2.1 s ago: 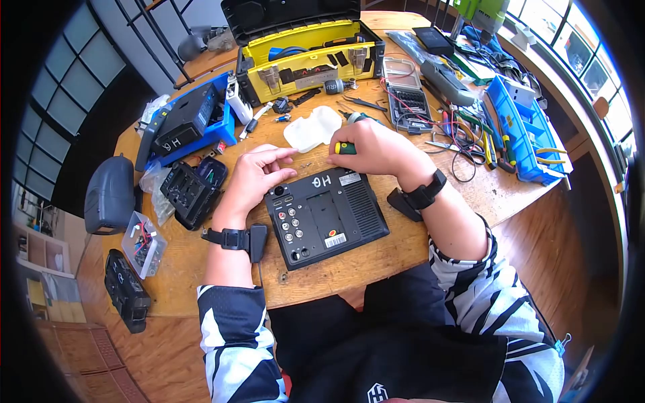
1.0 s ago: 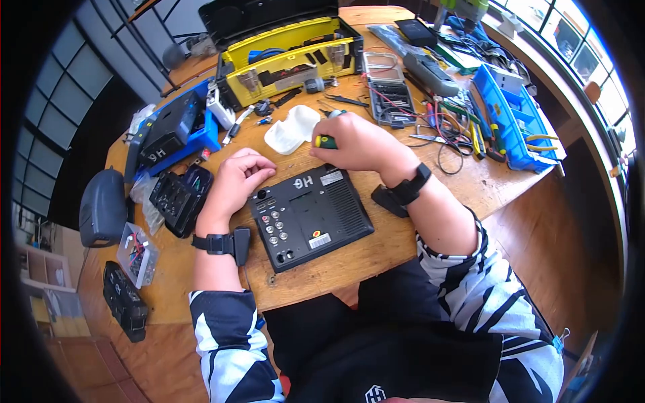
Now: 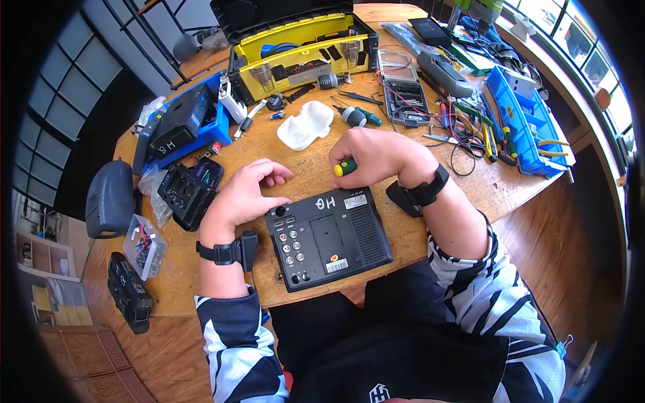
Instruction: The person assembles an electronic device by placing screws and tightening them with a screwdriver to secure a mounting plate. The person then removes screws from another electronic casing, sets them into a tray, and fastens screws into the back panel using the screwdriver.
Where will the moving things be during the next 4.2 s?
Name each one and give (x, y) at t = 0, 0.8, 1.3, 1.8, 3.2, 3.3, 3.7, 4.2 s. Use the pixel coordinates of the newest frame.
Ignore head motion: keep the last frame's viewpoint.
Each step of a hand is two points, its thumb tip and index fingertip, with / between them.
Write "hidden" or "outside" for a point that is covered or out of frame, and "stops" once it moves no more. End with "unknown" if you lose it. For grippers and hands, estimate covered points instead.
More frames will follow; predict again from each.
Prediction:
green and yellow screwdriver: (346, 167) (346, 152) (345, 152) (344, 155) (349, 121) (353, 116) (351, 118) (349, 121)
black monitor marked HQ with connectors: (329, 237) (326, 199) stops
left hand: (288, 202)/(288, 179) (271, 172)/(263, 159) (275, 159)/(272, 151) (281, 165)/(278, 159) (289, 202)/(294, 194) (294, 214)/(301, 206) (304, 227)/(310, 219) (308, 225)/(313, 213)
right hand: (338, 186)/(341, 174) (337, 167)/(341, 157) (337, 167)/(341, 156) (335, 179)/(337, 158) (328, 143)/(337, 114) (333, 131)/(344, 110) stops

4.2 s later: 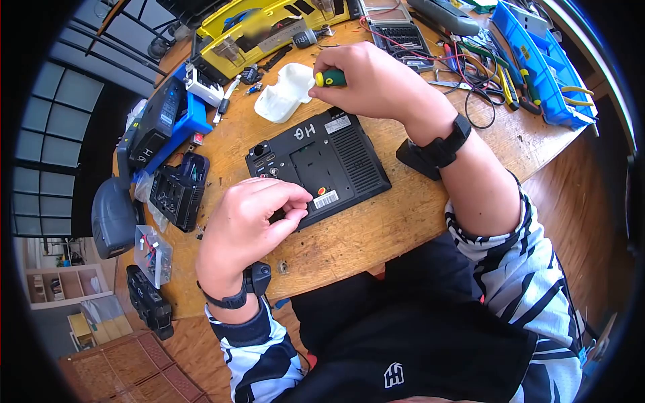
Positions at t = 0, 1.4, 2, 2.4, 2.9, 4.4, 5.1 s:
green and yellow screwdriver: (332, 79) (241, 178) (235, 200) (242, 203) (236, 210) (219, 200) (236, 192)
left hand: (298, 211)/(301, 198) (290, 209)/(281, 198) (292, 213)/(285, 202) (293, 212)/(286, 200) (291, 209)/(287, 202) (291, 215)/(295, 199) (288, 213)/(295, 201)
right hand: (317, 91)/(323, 73) (249, 187)/(224, 152) (242, 209)/(221, 190) (244, 212)/(231, 187) (249, 207)/(220, 195) (235, 208)/(200, 181) (231, 197)/(245, 160)

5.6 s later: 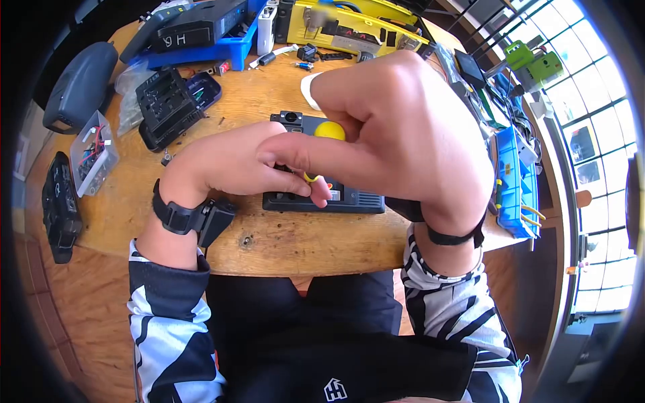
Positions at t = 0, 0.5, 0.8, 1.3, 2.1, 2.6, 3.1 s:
green and yellow screwdriver: (324, 139) (337, 152) (328, 150) (346, 148) (325, 157) (342, 157) (420, 72)
left hand: (312, 194)/(326, 192) (309, 194)/(325, 194) (310, 193)/(324, 195) (312, 190)/(312, 181) (310, 198)/(318, 190) (316, 196)/(304, 180) (301, 128)/(299, 109)
right hand: (292, 143)/(369, 128) (334, 144)/(369, 122) (339, 146)/(325, 119) (317, 145)/(346, 113) (359, 161)/(331, 132) (371, 156)/(365, 133) (426, 85)/(435, 50)

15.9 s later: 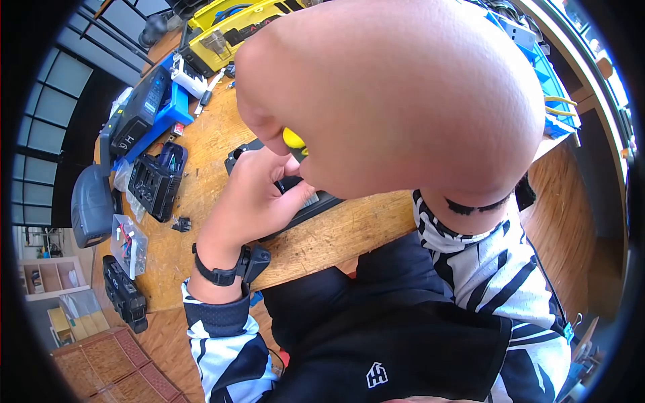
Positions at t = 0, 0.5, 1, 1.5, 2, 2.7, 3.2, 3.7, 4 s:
green and yellow screwdriver: hidden hidden (287, 86) (295, 76) (274, 59) (296, 97) (295, 114) stops
left hand: (322, 185)/(312, 163) (318, 178)/(315, 156) (307, 169)/(294, 108) (210, 128)/(218, 103) (215, 132)/(225, 115) stops

